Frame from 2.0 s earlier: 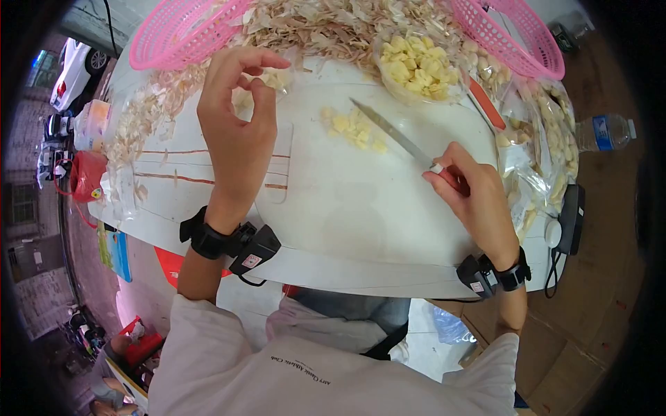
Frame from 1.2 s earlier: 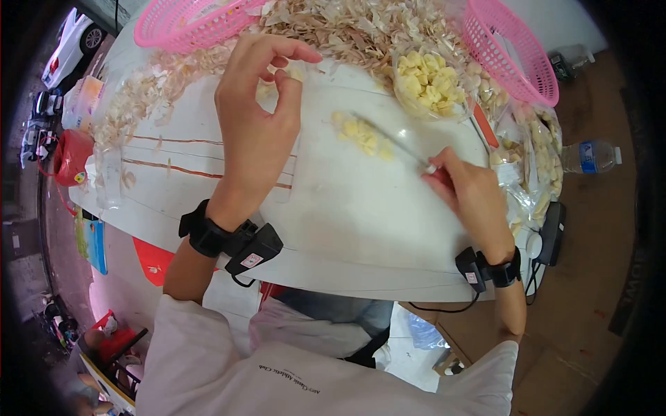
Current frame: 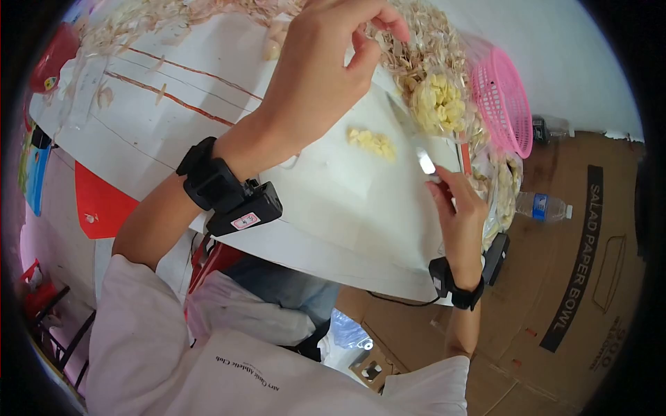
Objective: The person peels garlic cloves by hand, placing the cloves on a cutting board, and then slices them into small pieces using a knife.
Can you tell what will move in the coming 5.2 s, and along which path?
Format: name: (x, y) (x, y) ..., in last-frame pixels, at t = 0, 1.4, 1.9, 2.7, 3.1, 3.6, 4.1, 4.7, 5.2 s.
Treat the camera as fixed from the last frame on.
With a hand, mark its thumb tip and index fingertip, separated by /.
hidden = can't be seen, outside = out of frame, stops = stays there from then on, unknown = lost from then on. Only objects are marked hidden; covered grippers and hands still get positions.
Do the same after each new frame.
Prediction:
paring knife with red handle: (418, 148) (420, 155) (411, 151) (411, 153) (409, 155) (414, 156) (418, 156) (416, 158) (407, 166)
small pile of chopped garlic: (373, 142) (390, 144) (390, 150) stops
left hand: (356, 46)/(391, 42) (359, 45)/(391, 42) (359, 50)/(387, 53) (360, 50)/(388, 57) (361, 49)/(387, 56) (358, 46)/(383, 51) (357, 46)/(381, 49) (360, 51)/(387, 58) (360, 50)/(386, 57)
right hand: (435, 184)/(439, 167) (423, 183)/(440, 174) (418, 178)/(434, 171) (418, 178)/(432, 174) (414, 181)/(429, 178) (425, 188)/(434, 175) (428, 184)/(436, 177) (427, 188)/(437, 179) (415, 194)/(424, 187)

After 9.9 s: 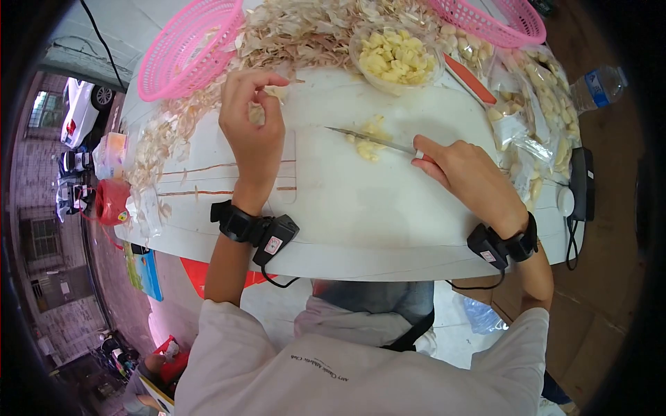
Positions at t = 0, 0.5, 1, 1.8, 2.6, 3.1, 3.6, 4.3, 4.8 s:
right hand: (418, 165)/(421, 149) (420, 159)/(429, 150) (416, 163)/(427, 156) (415, 166)/(424, 155) (415, 163)/(426, 152) (412, 166)/(424, 155) (421, 156)/(430, 148) (420, 163)/(431, 153) (425, 162)/(437, 154)

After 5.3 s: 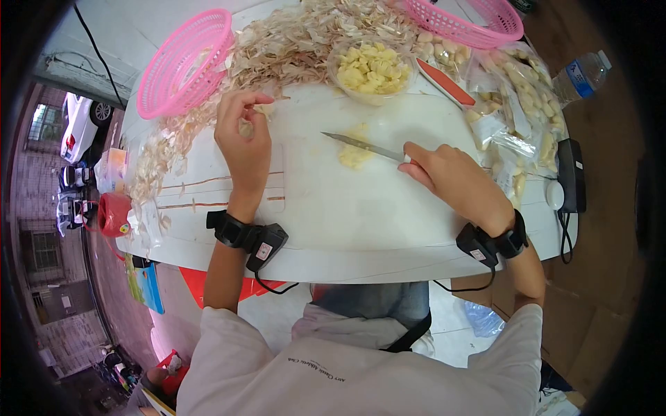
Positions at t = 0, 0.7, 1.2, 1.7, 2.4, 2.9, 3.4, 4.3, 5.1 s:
paring knife with red handle: (385, 152) (391, 145) (387, 150) (376, 165) (374, 170) (375, 152) (371, 157) (387, 150) (380, 160)
right hand: (405, 168)/(417, 161) (411, 160)/(421, 153) (405, 168)/(415, 161) (397, 180)/(411, 171) (394, 186)/(406, 176) (397, 169)/(410, 160) (394, 174)/(401, 161) (415, 172)/(409, 152) (422, 178)/(394, 151)

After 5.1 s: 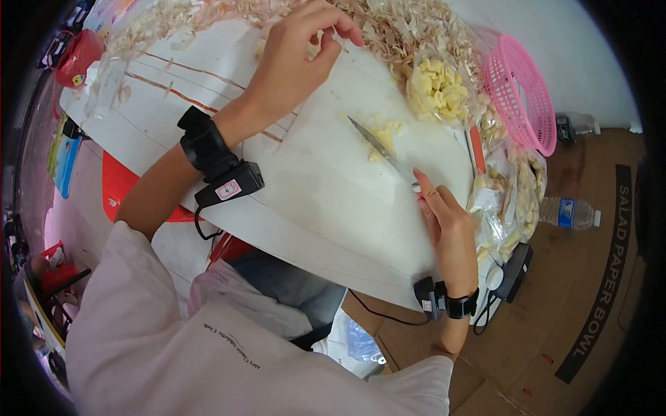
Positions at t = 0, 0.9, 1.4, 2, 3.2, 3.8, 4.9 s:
paring knife with red handle: (398, 166) (406, 171) (398, 166) (405, 162) (418, 160) (410, 161) (407, 160)
left hand: (326, 42)/(351, 40) (321, 40)/(340, 40) (324, 41)/(342, 41) (323, 41)/(343, 42) (321, 39)/(341, 38) (322, 38)/(343, 38) (318, 36)/(341, 31)
right hand: (423, 205)/(418, 169) (426, 203)/(425, 172) (416, 204)/(417, 169) (422, 201)/(424, 167) (431, 201)/(433, 166) (428, 202)/(429, 167) (424, 198)/(426, 165)

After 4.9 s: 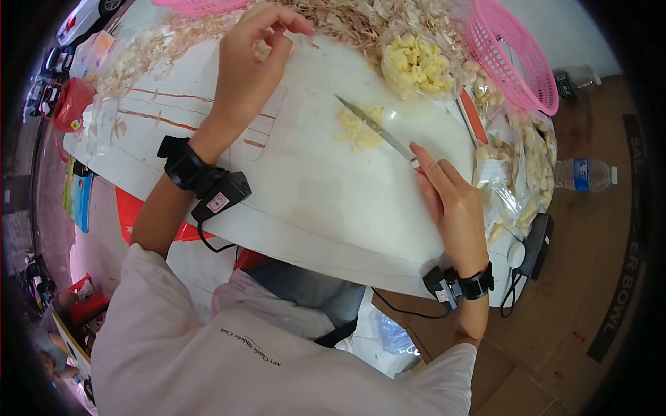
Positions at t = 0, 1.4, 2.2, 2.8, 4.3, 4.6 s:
paring knife with red handle: (394, 144) (411, 141) (421, 134) (404, 126) (374, 163) (384, 166)
small pile of chopped garlic: (360, 127) (360, 127) (360, 127) (358, 128) (368, 142) (367, 131)
left hand: (276, 40)/(296, 30) (269, 23)/(284, 11) (266, 16)/(278, 1) stops
right hand: (420, 180)/(414, 145) (433, 171)/(429, 135) (435, 172)/(434, 137) (428, 156)/(426, 120) (373, 190)/(389, 177) (395, 197)/(407, 182)

